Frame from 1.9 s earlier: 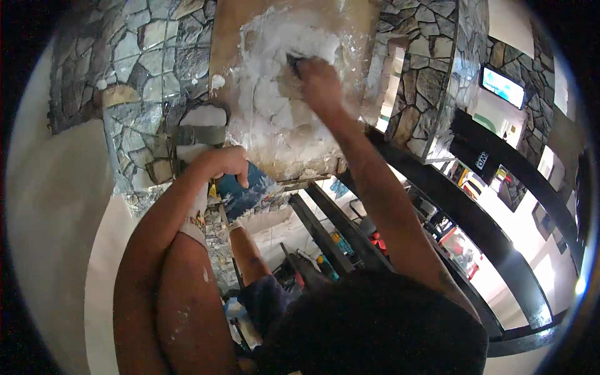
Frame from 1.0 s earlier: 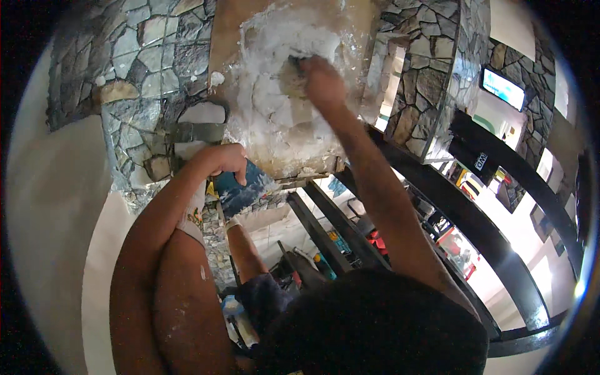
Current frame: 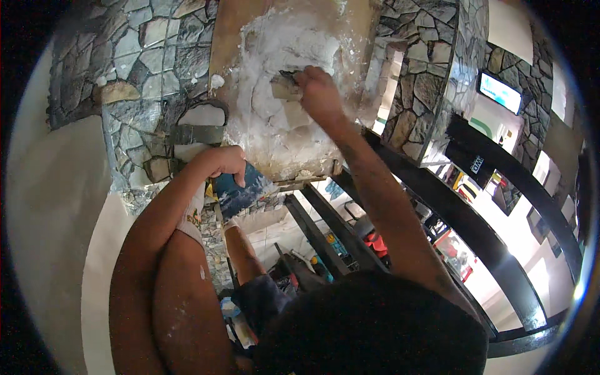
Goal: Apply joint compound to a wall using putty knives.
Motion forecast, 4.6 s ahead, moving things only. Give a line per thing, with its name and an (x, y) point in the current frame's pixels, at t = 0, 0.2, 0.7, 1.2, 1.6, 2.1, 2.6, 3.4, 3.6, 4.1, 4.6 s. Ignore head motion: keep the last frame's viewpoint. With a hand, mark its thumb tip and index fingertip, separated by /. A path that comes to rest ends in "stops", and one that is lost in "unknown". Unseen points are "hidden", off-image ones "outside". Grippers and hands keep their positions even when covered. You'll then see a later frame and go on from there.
blue putty knife: (240, 191) (240, 190) (237, 192) (237, 193) (239, 192) (248, 189) (245, 189) (236, 191) (249, 162) (308, 86) (310, 71)
black putty knife: (291, 78) (309, 59) (301, 59) (287, 64) (301, 53) (301, 61) (314, 45) (284, 75) (304, 64) (324, 94) (318, 85)
left hand: (240, 185)/(236, 175) (235, 188)/(234, 171) (238, 185)/(232, 176) (237, 188)/(232, 176) (240, 190)/(237, 172) (249, 185)/(244, 171) (244, 190)/(242, 174) (238, 188)/(238, 170) (250, 160)/(249, 143) (308, 91)/(295, 70) (306, 78)/(298, 68)
right hand: (309, 84)/(299, 71) (321, 71)/(311, 58) (316, 74)/(308, 65) (300, 74)/(293, 65) (319, 70)/(310, 58) (318, 66)/(311, 53) (320, 67)/(311, 55) (300, 83)/(292, 76) (318, 69)/(317, 67) (323, 96)/(322, 93) (313, 94)/(318, 93)

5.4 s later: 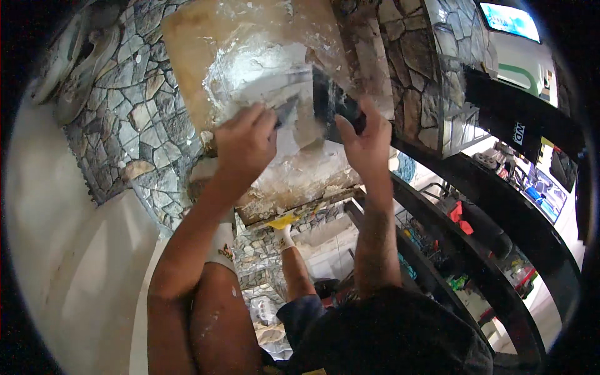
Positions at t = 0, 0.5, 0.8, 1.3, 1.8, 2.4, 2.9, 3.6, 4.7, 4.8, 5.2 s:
blue putty knife: (283, 111) (286, 123) (265, 122) (271, 121) (276, 131) (287, 91) (281, 83) (265, 111) (291, 76) (287, 71) (247, 95)
black putty knife: (335, 105) (307, 103) (283, 117) (284, 104) (283, 96) (310, 94) (305, 107) (272, 97) (300, 98) (294, 99) (336, 101)
left hand: (271, 126)/(267, 122) (292, 157)/(288, 156) (284, 160)/(284, 158) (288, 165)/(288, 160) (281, 171)/(283, 167) (281, 107)/(271, 94) (264, 95)/(263, 88) (283, 154)/(282, 151) (294, 85)/(279, 69) (291, 78)/(276, 65) (240, 91)/(228, 87)
right hand: (347, 122)/(350, 112) (339, 115)/(326, 106) (317, 139)/(302, 121) (308, 109)/(294, 98) (316, 102)/(307, 98) (309, 137)/(305, 128) (323, 141)/(320, 132) (308, 113)/(294, 102) (301, 135)/(308, 134) (307, 137)/(303, 130) (346, 120)/(359, 111)

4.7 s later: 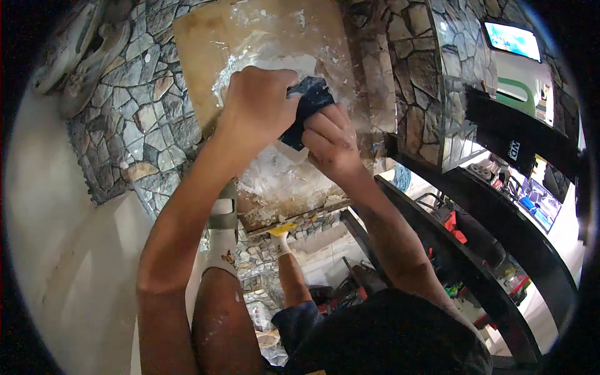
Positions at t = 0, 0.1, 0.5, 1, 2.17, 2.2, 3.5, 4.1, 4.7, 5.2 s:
blue putty knife: (299, 88) (295, 82) (254, 105) (251, 111) (249, 108) (251, 108) (251, 133) (284, 107) (277, 123) (263, 128)
black putty knife: (307, 111) (302, 112) (341, 114) (282, 103) (287, 101) (289, 94) (258, 119) (312, 109) (351, 110) (363, 126)
left hand: (302, 97)/(288, 81) (299, 90)/(284, 76) (247, 100)/(235, 95) (250, 116)/(242, 117) (249, 115)/(242, 112) (249, 116)/(243, 112) (263, 143)/(255, 139) (276, 116)/(269, 106) (265, 146)/(261, 138) (254, 126)/(250, 118)
right hand: (307, 147)/(314, 147) (312, 149)/(309, 143) (349, 133)/(363, 125) (308, 134)/(295, 110) (310, 143)/(296, 113) (313, 131)/(300, 101) (283, 161)/(268, 133) (318, 135)/(317, 130) (356, 120)/(364, 111) (355, 146)/(387, 125)

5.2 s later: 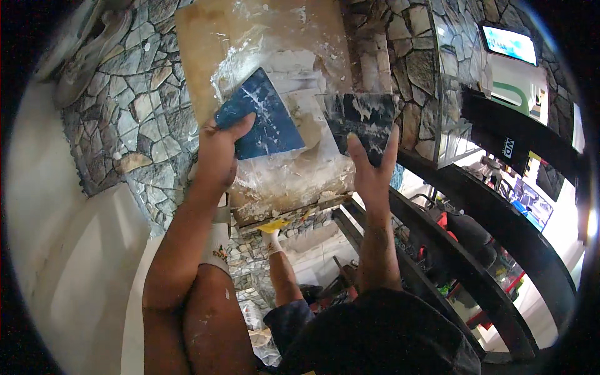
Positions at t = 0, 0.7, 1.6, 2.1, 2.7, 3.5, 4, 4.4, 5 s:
blue putty knife: (261, 119) (260, 117) (332, 160) (301, 125) (312, 134) (273, 108) (276, 123) (263, 124) (247, 122)
black putty knife: (360, 121) (356, 132) (328, 123) (326, 144) (361, 125) (358, 141) (299, 108) (300, 115) (262, 120)
left hand: (252, 117)/(248, 109) (252, 118)/(247, 106) (311, 185)/(306, 171) (281, 160)/(282, 143) (290, 161)/(291, 152) (272, 137)/(274, 132) (290, 169)/(290, 163) (268, 161)/(269, 156) (266, 168)/(263, 167)
right hand: (352, 140)/(383, 121) (345, 156)/(386, 133) (326, 155)/(360, 133) (299, 160)/(325, 138) (359, 143)/(352, 142) (376, 159)/(384, 151) (321, 141)/(317, 123) (329, 143)/(322, 129) (284, 157)/(272, 136)

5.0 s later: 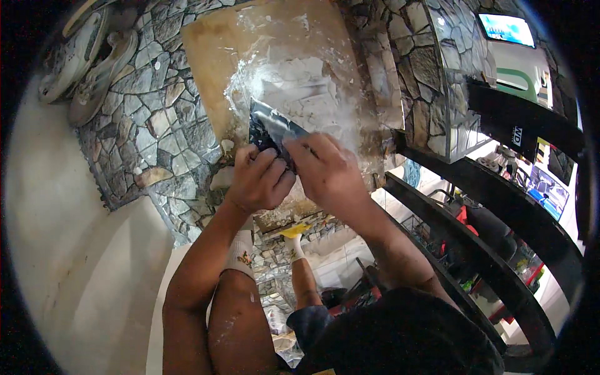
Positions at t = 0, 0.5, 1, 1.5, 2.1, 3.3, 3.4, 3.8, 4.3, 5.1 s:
blue putty knife: (265, 132) (267, 134) (275, 130) hidden hidden (287, 129) (289, 128) (281, 124) (273, 142) (294, 214)
black putty knife: (279, 129) (279, 126) (288, 142) (336, 102) (321, 107) (342, 132) (331, 133) (347, 96) (351, 115) (316, 69)
left hand: (286, 175)/(283, 174) (288, 175)/(287, 173) (286, 168)/(286, 165) (231, 146)/(227, 141) (289, 122)/(280, 114) (265, 153)/(267, 139) (268, 154)/(268, 137) (272, 146)/(266, 140) (266, 149)/(257, 137) (284, 212)/(284, 200)
right hand: (303, 163)/(290, 144) (306, 149)/(290, 137) (323, 170)/(310, 153) (358, 114)/(354, 112) (337, 139)/(331, 138) (377, 145)/(366, 134) (370, 145)/(358, 134) (358, 102)/(363, 88) (369, 116)/(373, 103) (335, 68)/(328, 61)

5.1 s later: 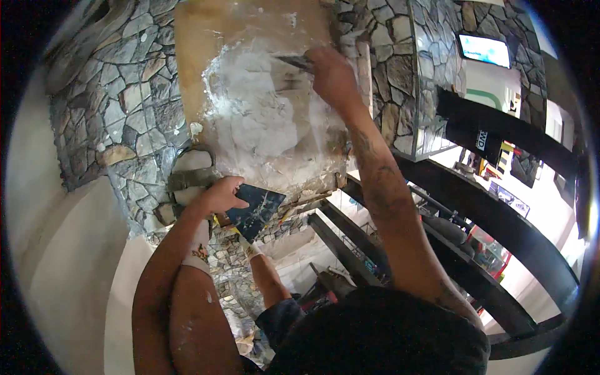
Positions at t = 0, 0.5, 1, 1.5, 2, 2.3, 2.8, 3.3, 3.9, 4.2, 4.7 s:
blue putty knife: (253, 209) (257, 208) (257, 209) (255, 211) (257, 209) (256, 211) (261, 208) (254, 211) (257, 209) (247, 169) (288, 106)
black putty knife: (296, 63) (280, 75) (291, 75) (273, 75) (274, 78) (273, 78) (287, 65) (283, 60) (295, 68) (314, 125) (298, 128)
left hand: (243, 206)/(243, 194) (249, 207)/(247, 186) (250, 205)/(249, 188) (248, 210)/(247, 194) (250, 207)/(247, 192) (250, 209)/(248, 194) (255, 207)/(253, 191) (247, 212)/(246, 193) (248, 207)/(247, 190) (240, 169)/(235, 153) (282, 114)/(275, 103)
right hand: (314, 64)/(310, 56) (299, 87)/(290, 79) (305, 79)/(297, 71) (290, 84)/(283, 74) (289, 84)/(284, 78) (294, 80)/(284, 71) (306, 75)/(297, 65) (300, 82)/(293, 74) (300, 74)/(303, 66) (314, 113)/(323, 103) (305, 130)/(306, 128)

